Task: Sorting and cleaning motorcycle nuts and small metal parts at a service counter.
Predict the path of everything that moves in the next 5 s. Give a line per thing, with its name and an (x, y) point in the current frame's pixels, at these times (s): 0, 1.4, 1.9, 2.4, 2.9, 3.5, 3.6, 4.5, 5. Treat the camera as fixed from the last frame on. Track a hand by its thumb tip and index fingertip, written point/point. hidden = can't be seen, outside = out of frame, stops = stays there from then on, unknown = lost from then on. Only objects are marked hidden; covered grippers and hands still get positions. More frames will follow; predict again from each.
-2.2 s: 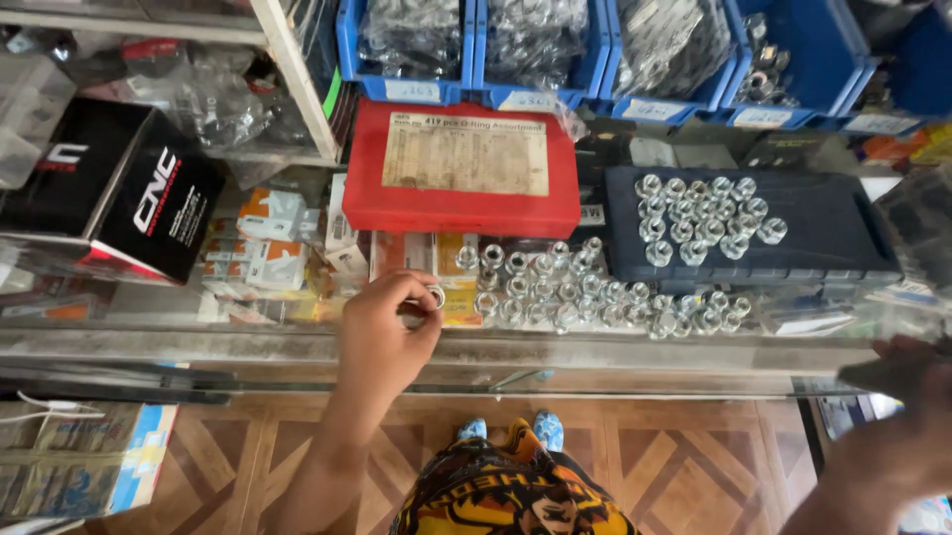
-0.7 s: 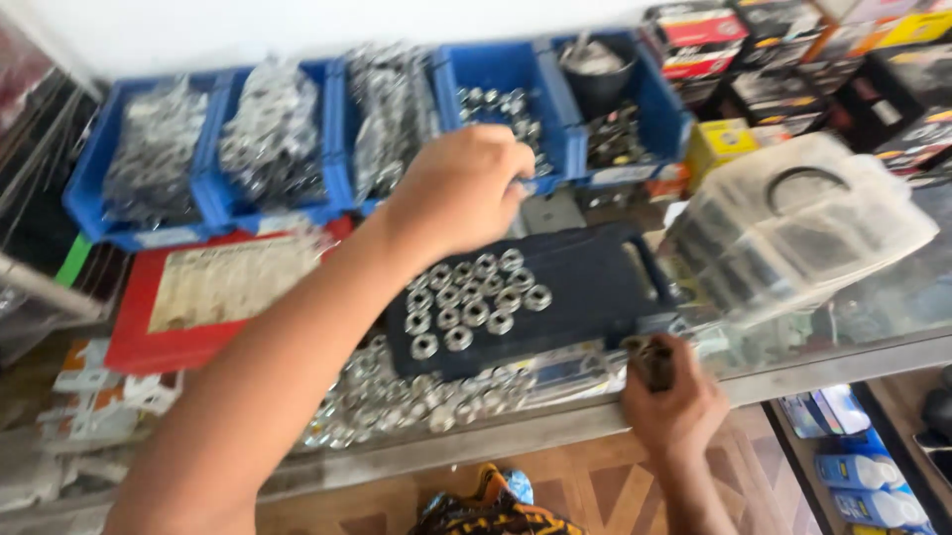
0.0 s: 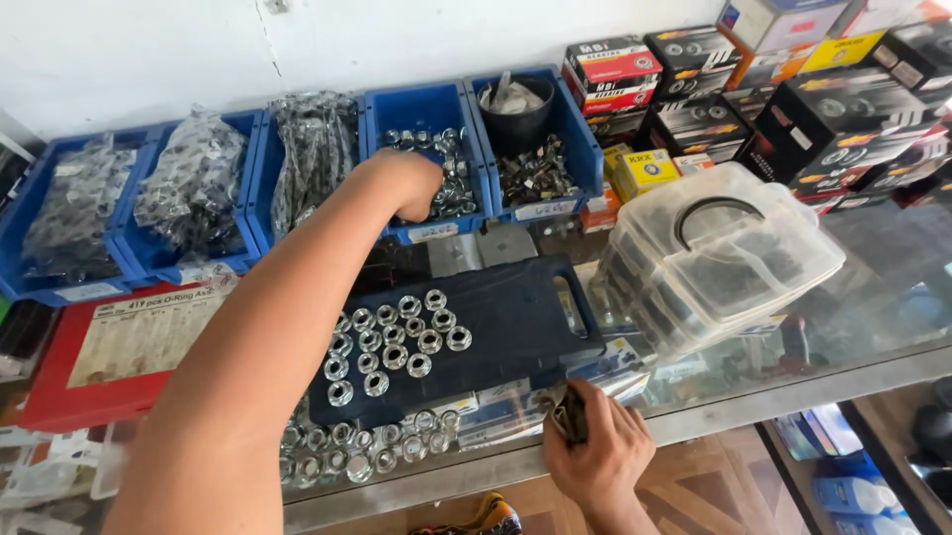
dirty grey rag: (567, 413) (560, 419) (498, 472) (513, 451) (380, 501) (366, 504) (367, 505) outside outside
silver flange nut: hidden (455, 284) hidden hidden hidden (67, 504) (88, 493) outside outside
left hand: (407, 206)/(401, 207) (454, 284)/(455, 300) (481, 481)/(488, 494) (463, 481)/(450, 475) (270, 502)/(264, 483) (82, 496)/(85, 489) (109, 480)/(110, 475) (68, 484)/(65, 464) outside
right hand: (559, 414)/(575, 381) (556, 423)/(570, 387) (506, 473)/(486, 431) (495, 449)/(490, 448) (372, 498)/(379, 466) (383, 469)/(367, 483) (352, 486)/(353, 481) outside outside

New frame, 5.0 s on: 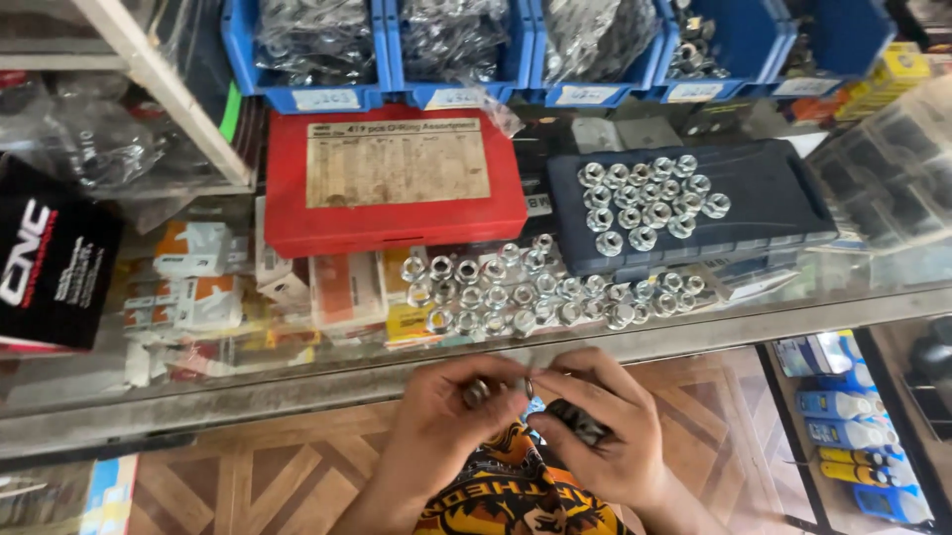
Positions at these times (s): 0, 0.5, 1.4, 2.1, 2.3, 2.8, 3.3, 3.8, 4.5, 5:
dirty grey rag: (580, 424) (573, 371) (572, 343) (573, 340) (571, 340) (571, 342) (571, 343) (571, 331) (527, 439) (567, 446)
silver flange nut: (476, 392) (489, 356) hidden hidden hidden hidden hidden hidden hidden hidden
left hand: (512, 391)/(516, 371) (528, 355)/(538, 330) (436, 324)/(431, 314) (525, 339)/(520, 309) (523, 342)/(517, 311) (528, 335)/(516, 312) (524, 334)/(518, 311) (519, 333)/(517, 306) (505, 425)/(496, 363) (487, 409)/(508, 385)
right hand: (538, 412)/(541, 371) (549, 352)/(538, 335) (544, 323)/(566, 273) (533, 329)/(540, 300) (532, 334)/(539, 299) (556, 316)/(546, 288) (538, 329)/(534, 309) (534, 329)/(541, 292) (541, 428)/(515, 377) (563, 423)/(577, 401)

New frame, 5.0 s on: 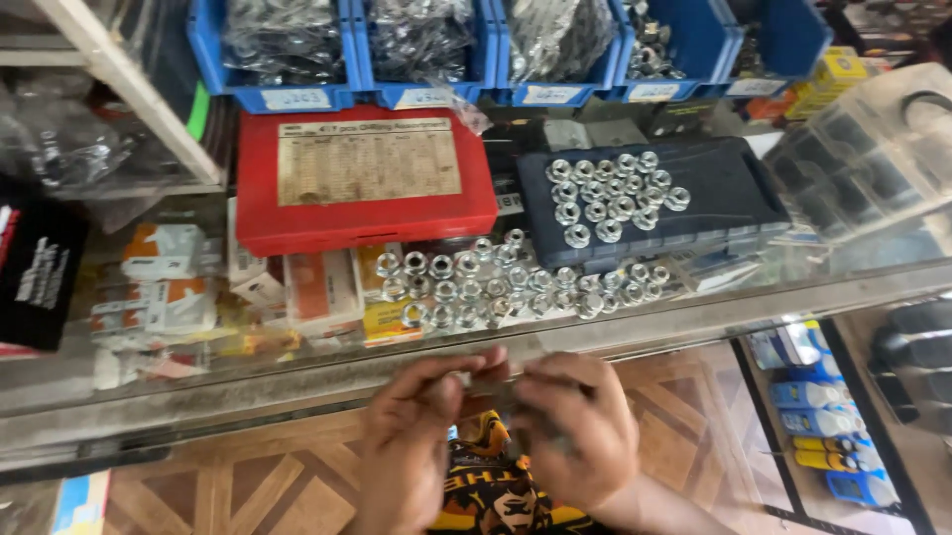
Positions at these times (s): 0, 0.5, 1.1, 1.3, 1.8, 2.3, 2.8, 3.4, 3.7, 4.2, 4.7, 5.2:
dirty grey rag: (535, 419) (527, 408) (549, 430) (551, 434) (547, 427) (652, 175) (721, 9) (773, 53) (808, 82) (886, 148) (900, 326) (823, 325)
silver flange nut: hidden (491, 384) (512, 400) (510, 399) (475, 381) (386, 317) stops
silver flange nut: hidden hidden hidden hidden hidden hidden hidden hidden (650, 23) (814, 161) (837, 299) (795, 301)
left hand: (458, 387)/(479, 366) (460, 376)/(487, 361) (508, 410)/(511, 379) (503, 408)/(506, 384) (436, 383)/(446, 359) (399, 322)/(383, 302) (456, 336)/(450, 328) (548, 337)/(548, 329) (589, 346)/(590, 332) (793, 237)/(769, 191) (825, 299)/(817, 283) (793, 299)/(787, 288)
right hand: (532, 399)/(544, 375) (517, 383)/(516, 366) (544, 407)/(542, 384) (545, 415)/(541, 385) (533, 413)/(530, 398) (703, 59)/(705, 44) (659, 36)/(656, 36) (652, 60)/(637, 47) (658, 25)/(654, 24) (833, 169)/(844, 155) (841, 319)/(862, 281) (781, 332)/(787, 290)

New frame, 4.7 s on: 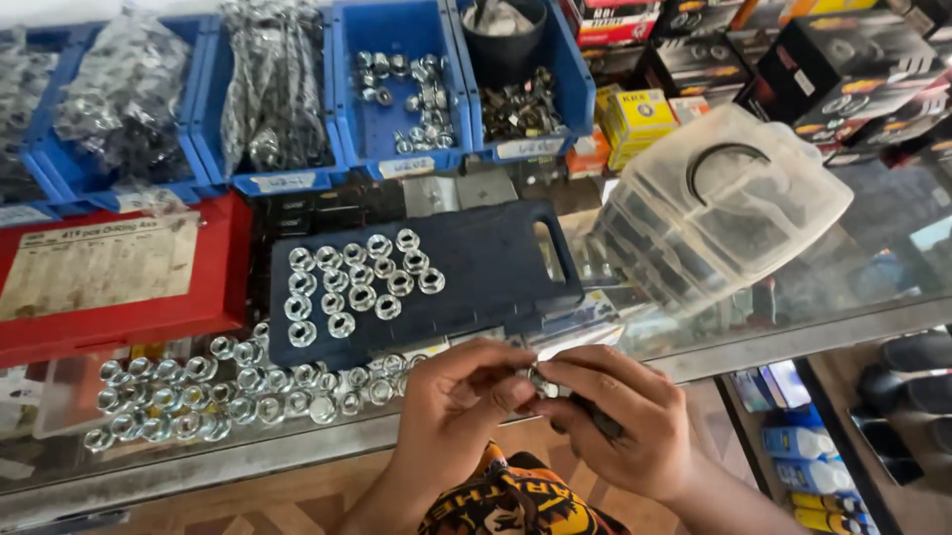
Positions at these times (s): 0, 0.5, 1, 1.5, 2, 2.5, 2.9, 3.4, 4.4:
dirty grey rag: (598, 416) (536, 411) (420, 427) (315, 462) (177, 516) outside (229, 527) (284, 496) (244, 503)
silver flange nut: (543, 380) (487, 389) (398, 407) (288, 422) (246, 450) (201, 481) (166, 534) (88, 372) (109, 371)
silver flange nut: hidden (459, 385) hidden hidden hidden (112, 531) outside outside outside
left hand: (523, 382)/(532, 358) (465, 390)/(476, 372) (330, 381)/(354, 384) (245, 425)/(268, 418) (237, 531)/(253, 509) outside/(152, 525) outside/(108, 532) (47, 378)/(49, 362) (59, 393)/(54, 372)
right hand: (547, 404)/(547, 362) (494, 419)/(500, 368) (374, 431)/(389, 390) (289, 476)/(301, 422) (175, 532)/(171, 491) outside/(144, 503) (238, 502)/(241, 490) (298, 466)/(313, 440) (247, 476)/(264, 458)

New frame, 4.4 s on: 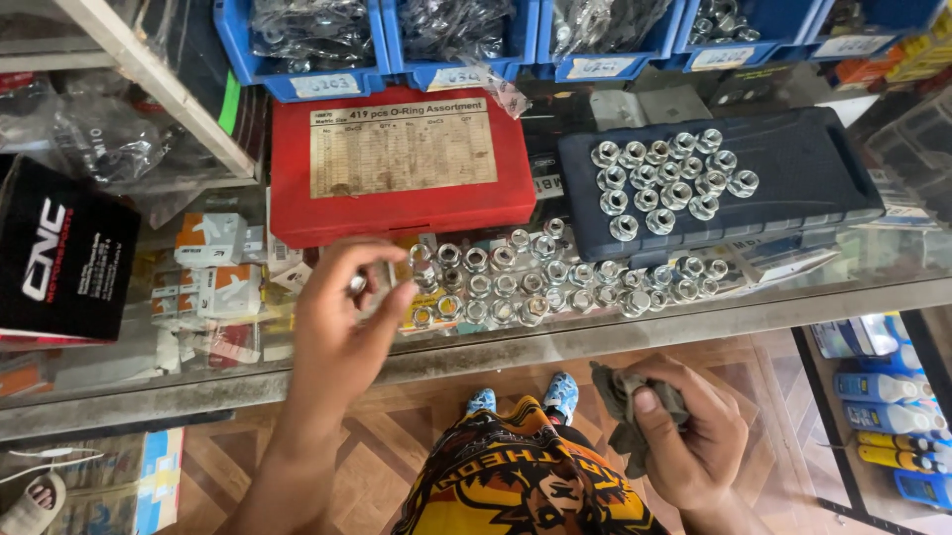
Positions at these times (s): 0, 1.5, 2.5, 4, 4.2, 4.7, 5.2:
dirty grey rag: (637, 407) (597, 421) (617, 418) hidden hidden (940, 297) (932, 287)
silver flange nut: (357, 282) (554, 415) (557, 409) hidden (411, 315) stops
left hand: (420, 291)/(411, 270) (537, 414)/(537, 392) (561, 434)/(549, 383) (474, 301)/(469, 271) (636, 239)/(651, 212) outside (721, 54)/outside
right hand: (644, 383)/(640, 368) (565, 418)/(576, 371) (605, 386)/(609, 350) (736, 68)/(732, 50) (751, 74)/(739, 54) (901, 282)/(914, 279) (919, 271)/(929, 274)

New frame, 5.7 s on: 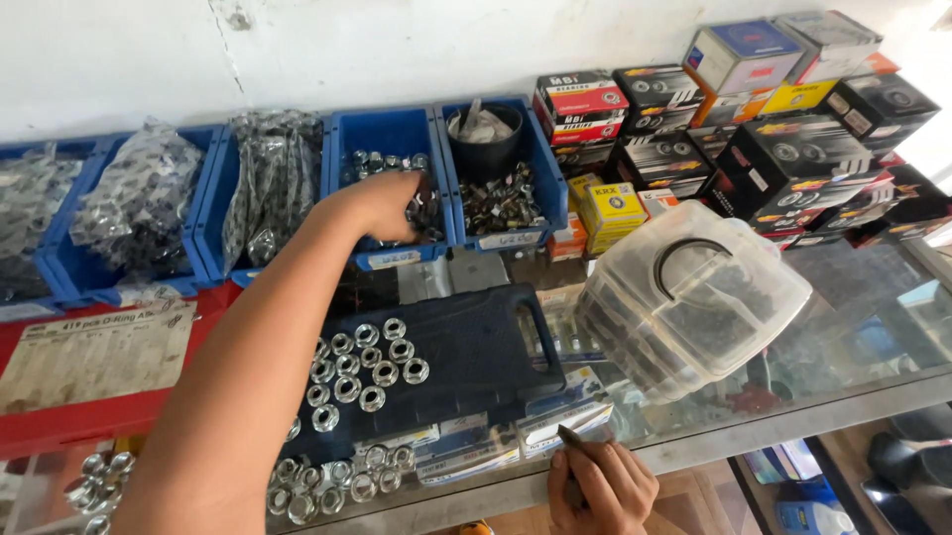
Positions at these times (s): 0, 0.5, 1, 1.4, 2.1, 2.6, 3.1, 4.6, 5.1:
dirty grey rag: (574, 467) (575, 469) (573, 473) (577, 473) (571, 468) (489, 525) outside outside outside
handful of silver nuts: hidden hidden hidden (399, 160) (215, 310) (304, 534) outside outside outside
silver flange nut: hidden hidden hidden hidden hidden (353, 516) hidden hidden outside
left hand: (417, 244)/(423, 185) (429, 242)/(414, 196) (423, 230)/(424, 176) (418, 175)/(397, 164) (188, 270)/(220, 273) (329, 525)/(365, 496) outside outside (6, 500)/(16, 502)
right hand: (564, 447)/(568, 447) (566, 449)/(570, 450) (566, 452)/(572, 457) (571, 454)/(574, 457) (561, 442)/(568, 448) outside/(495, 485) outside outside outside

